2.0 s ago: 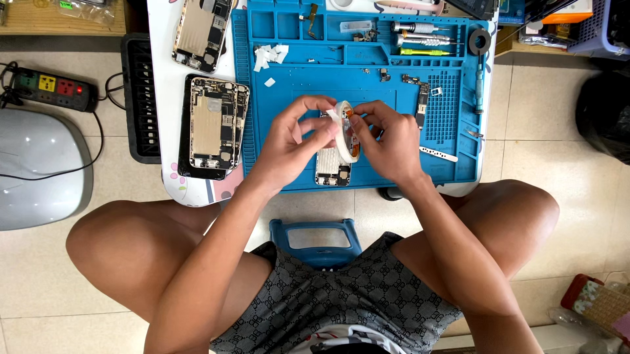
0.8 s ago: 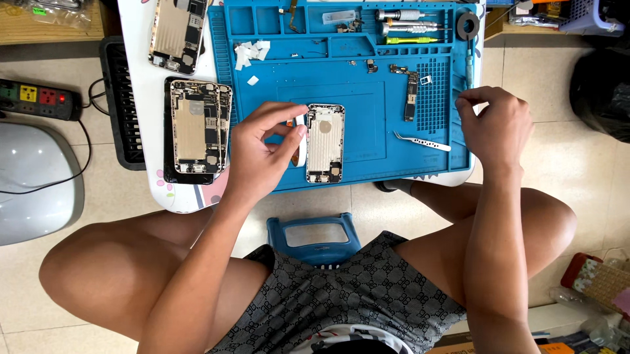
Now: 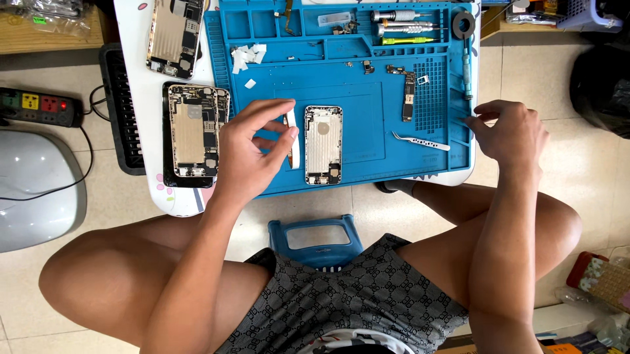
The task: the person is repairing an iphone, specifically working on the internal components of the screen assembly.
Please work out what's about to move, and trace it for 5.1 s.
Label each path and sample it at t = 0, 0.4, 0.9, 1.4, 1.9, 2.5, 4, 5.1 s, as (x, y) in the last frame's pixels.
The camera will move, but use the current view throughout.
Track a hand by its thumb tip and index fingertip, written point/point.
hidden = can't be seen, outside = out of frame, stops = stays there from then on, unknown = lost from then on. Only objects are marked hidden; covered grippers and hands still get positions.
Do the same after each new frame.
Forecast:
roll of white double-sided tape: (292, 140) (287, 146) (292, 147) (289, 148) stops
small razor blade: (463, 121) (456, 122) (371, 120) (286, 137) hidden hidden hidden hidden
left hand: (294, 127)/(295, 104) (291, 130)/(297, 113) (297, 140)/(301, 112) (304, 149)/(306, 119) (305, 151)/(307, 121) (306, 154)/(309, 122) (302, 150)/(308, 125) (298, 148)/(305, 125)
right hand: (470, 116)/(476, 113) (470, 123)/(472, 122) (395, 115)/(392, 114) (318, 131)/(310, 133) (315, 134)/(304, 137) (318, 135)/(302, 136) (319, 139)/(308, 138) (312, 137)/(304, 136)

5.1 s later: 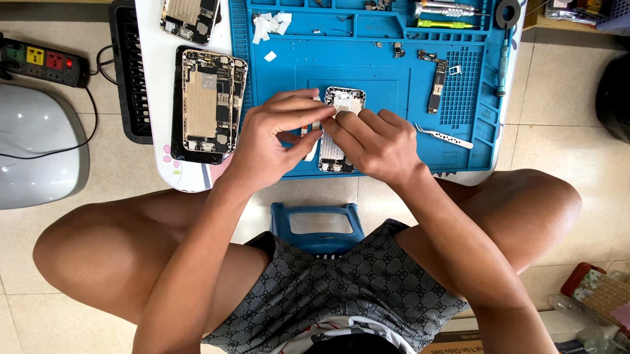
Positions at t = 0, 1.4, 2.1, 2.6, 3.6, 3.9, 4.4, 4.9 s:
roll of white double-sided tape: (311, 135) (311, 134) (309, 135) (307, 134) (289, 98) (264, 60) (228, 5) (217, 2)
small razor blade: hidden hidden hidden hidden (404, 84) (422, 76) (476, 97) (507, 109)
left hand: (321, 131)/(332, 107) (322, 133)/(327, 102) (321, 138)/(330, 107) (323, 140)/(332, 103) (314, 124)/(316, 67) (207, 31)/outside (237, 30)/outside (281, 34)/outside
right hand: (336, 121)/(328, 119) (339, 120)/(329, 129) (341, 121)/(325, 121) (340, 126)/(326, 121) (416, 89)/(410, 95) (430, 83)/(424, 86) (514, 52)/(511, 52) (510, 112)/(503, 110)

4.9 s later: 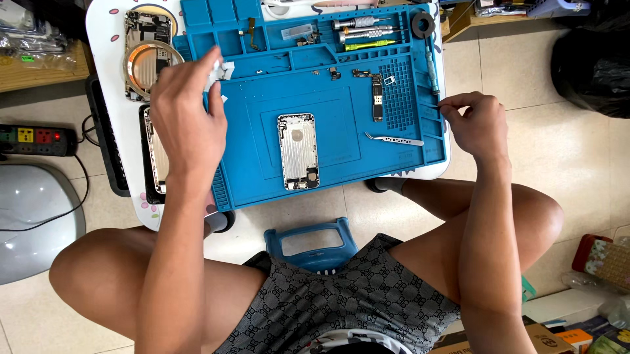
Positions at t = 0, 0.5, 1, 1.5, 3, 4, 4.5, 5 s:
roll of white double-sided tape: (154, 69) (160, 67) (143, 51) (197, 35) (195, 53) stops
silver iPhone rear housing: (298, 151) (298, 151) (298, 151) (298, 151) (298, 151) (302, 150) (295, 154) (286, 166)
small cut piece of white tape: hidden hidden hidden hidden (294, 137) (323, 120) (315, 119) (291, 138)
left hand: (217, 82)/(215, 49) (179, 85)/(140, 37) (181, 70)/(173, 28) (231, 65)/(227, 26) (290, 140)/(295, 117) (295, 192)/(287, 162) (327, 182)/(300, 173) (262, 148)/(255, 147)
right hand: (447, 107)/(442, 106) (440, 111)/(447, 111) (455, 92)/(458, 96) (423, 86)/(428, 91) (300, 153)/(297, 140) (333, 118)/(331, 116) (321, 121)/(321, 119) (301, 139)/(293, 137)

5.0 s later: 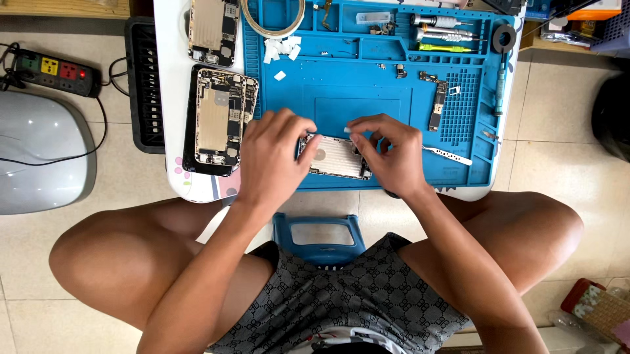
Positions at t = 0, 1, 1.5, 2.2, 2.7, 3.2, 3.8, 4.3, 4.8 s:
silver iPhone rear housing: (335, 157) (324, 155) (323, 155) (323, 156) (324, 156) (321, 157) (324, 157) (330, 156) (330, 157)
small cut piece of white tape: (348, 130) (315, 145) (312, 144) hidden hidden hidden hidden hidden hidden
left hand: (319, 134)/(313, 132) (299, 154)/(298, 135) (300, 153)/(297, 137) (300, 154)/(298, 136) (301, 155)/(302, 146) (300, 155)/(306, 148) (303, 157)/(307, 144) (303, 161)/(307, 145) (307, 164)/(310, 145)
right hand: (357, 132)/(351, 130) (324, 143)/(316, 146) (322, 144)/(317, 145) (325, 139)/(320, 143) (322, 138)/(320, 141) (321, 142)/(321, 141) (324, 143)/(322, 143) (324, 142)/(330, 131) (324, 137)/(327, 135)

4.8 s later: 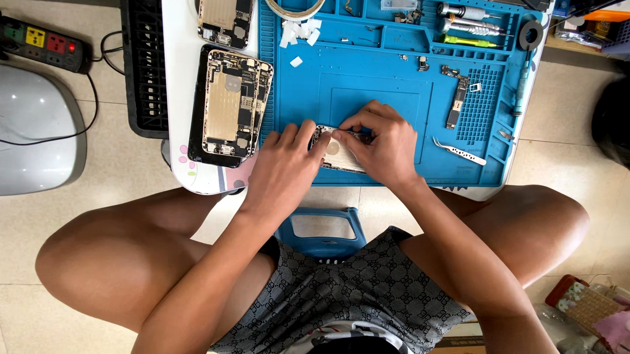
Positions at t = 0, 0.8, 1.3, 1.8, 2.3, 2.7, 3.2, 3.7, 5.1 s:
silver iPhone rear housing: (345, 151) (350, 151) (348, 151) (349, 151) (363, 137) (371, 144) (387, 141) (405, 140) (393, 149)
curved metal tweezers: (460, 152) (460, 152) (460, 152) (460, 152) (460, 152) (460, 152) (460, 152) (460, 152) (419, 142)
left hand: (320, 158)/(325, 138) (334, 180)/(329, 139) (336, 174)/(331, 132) (336, 174)/(334, 132) (345, 137)/(307, 90) (365, 121)/(374, 115) (376, 119)/(388, 115) (409, 119)/(411, 118) (407, 127)/(403, 108)
right hand: (340, 131)/(344, 129) (349, 130)/(345, 130) (350, 130)/(343, 131) (349, 128)/(343, 129) (382, 113)/(378, 115) (382, 123)/(380, 127) (406, 112)/(397, 133) (437, 111)/(420, 140) (427, 135)/(421, 129)

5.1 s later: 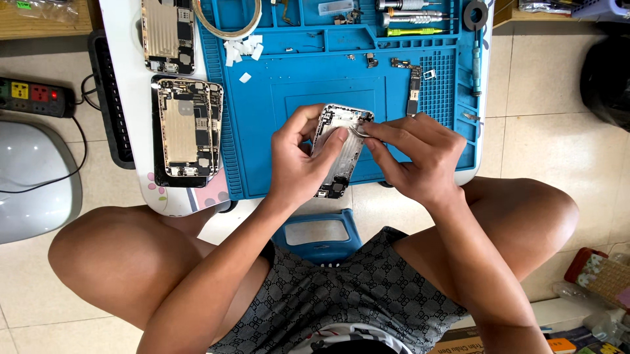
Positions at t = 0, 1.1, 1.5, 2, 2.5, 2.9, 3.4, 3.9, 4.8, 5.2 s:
silver iPhone rear housing: (339, 151) (324, 149) (324, 149) (326, 149) (324, 154) (323, 156) stops
curved metal tweezers: (379, 139) (364, 141) (365, 140) (368, 134) (371, 134) (372, 130) (388, 128) (372, 132) (369, 135) (368, 137)
left hand: (347, 128)/(340, 111) (326, 122)/(319, 109) (327, 124)/(319, 109) (331, 125)/(324, 105) (329, 128)/(322, 96) (330, 128)/(326, 95) (333, 126)/(324, 94) (329, 120)/(333, 123) (329, 133)/(332, 122) (329, 133)/(332, 123)
right hand: (369, 133)/(360, 129) (353, 129)/(342, 132) (349, 129)/(341, 130) (353, 126)/(347, 125) (356, 127)/(352, 123) (357, 125)/(353, 123) (370, 122)/(367, 115) (356, 129)/(351, 122) (354, 131)/(349, 127) (353, 134)/(348, 129)

